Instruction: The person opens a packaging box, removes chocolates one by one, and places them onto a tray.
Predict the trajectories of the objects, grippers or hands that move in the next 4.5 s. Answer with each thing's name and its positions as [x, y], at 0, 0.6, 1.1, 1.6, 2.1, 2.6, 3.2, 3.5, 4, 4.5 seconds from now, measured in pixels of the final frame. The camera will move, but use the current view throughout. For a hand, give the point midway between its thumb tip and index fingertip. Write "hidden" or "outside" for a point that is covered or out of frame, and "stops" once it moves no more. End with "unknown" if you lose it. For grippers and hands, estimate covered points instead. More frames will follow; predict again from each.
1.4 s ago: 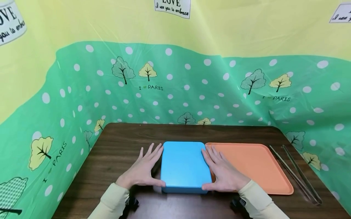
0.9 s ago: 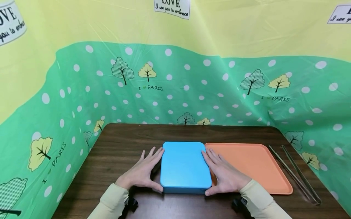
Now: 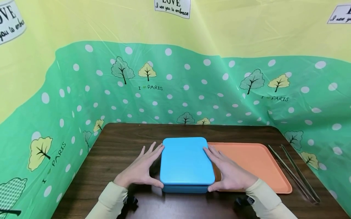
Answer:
blue square tin lid: [186, 161] [187, 157] [184, 158] [185, 143] [186, 146] [182, 146] [161, 150] [148, 153] [132, 159] [130, 162]
right hand: [210, 168] [214, 155] [213, 152] [214, 151] [214, 142] [209, 148] [187, 152] [173, 155] [156, 160] [154, 175]

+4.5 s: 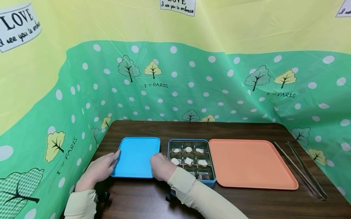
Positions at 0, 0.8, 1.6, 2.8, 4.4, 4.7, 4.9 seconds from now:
long metal tongs: [303, 172] [303, 172] [303, 172] hidden hidden hidden [291, 154]
left hand: [123, 157] [125, 161] [127, 154] [175, 160] [174, 161] unknown
right hand: [160, 170] [159, 176] [156, 165] [268, 145] unknown

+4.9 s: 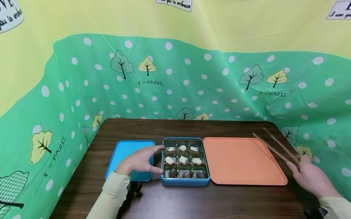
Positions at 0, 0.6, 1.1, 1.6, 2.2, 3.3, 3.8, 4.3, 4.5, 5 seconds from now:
long metal tongs: [282, 151] [239, 139] [208, 141] [194, 143] [188, 140] [182, 139] [182, 138] [183, 138] [183, 138] [186, 140]
right hand: [301, 162] [253, 144] [219, 143] [206, 143] [200, 139] [193, 140] [192, 137] [192, 139] [192, 139] [196, 139]

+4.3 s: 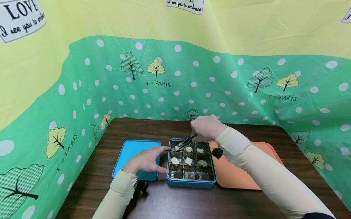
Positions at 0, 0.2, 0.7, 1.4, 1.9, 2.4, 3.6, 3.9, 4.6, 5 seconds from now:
long metal tongs: [190, 139] [190, 139] [193, 141] [200, 142] [214, 140] [238, 138] [248, 150] [249, 149] [239, 140] [227, 140]
white heart-shaped chocolate: [177, 148] [177, 148] [176, 147] [176, 145] [184, 140] [206, 135] [219, 151] stops
right hand: [199, 140] [199, 141] [203, 141] [211, 143] [224, 141] [249, 140] [260, 152] [262, 151] [249, 142] [237, 142]

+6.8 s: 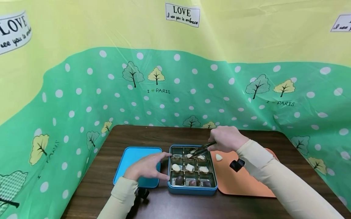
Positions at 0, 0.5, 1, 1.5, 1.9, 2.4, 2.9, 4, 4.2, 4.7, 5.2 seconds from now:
long metal tongs: [206, 147] [207, 147] [206, 147] [210, 144] [215, 142] [227, 142] [244, 145] [259, 154] [258, 154] [259, 153] [252, 148]
round white chocolate: [189, 156] [189, 156] [188, 155] [190, 150] [192, 146] [202, 144] [217, 147] [233, 156] stops
right hand: [213, 148] [215, 148] [214, 148] [219, 145] [225, 143] [236, 144] [252, 148] [269, 157] [269, 157] [269, 156] [261, 150]

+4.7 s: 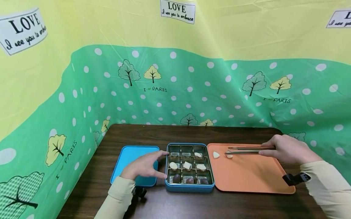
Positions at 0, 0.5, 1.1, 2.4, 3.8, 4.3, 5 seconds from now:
long metal tongs: [256, 150] [249, 145] [232, 144] [219, 148] [214, 148] [216, 148] [221, 149]
right hand: [266, 153] [258, 148] [243, 145] [229, 151] [227, 153] [227, 153] [231, 153]

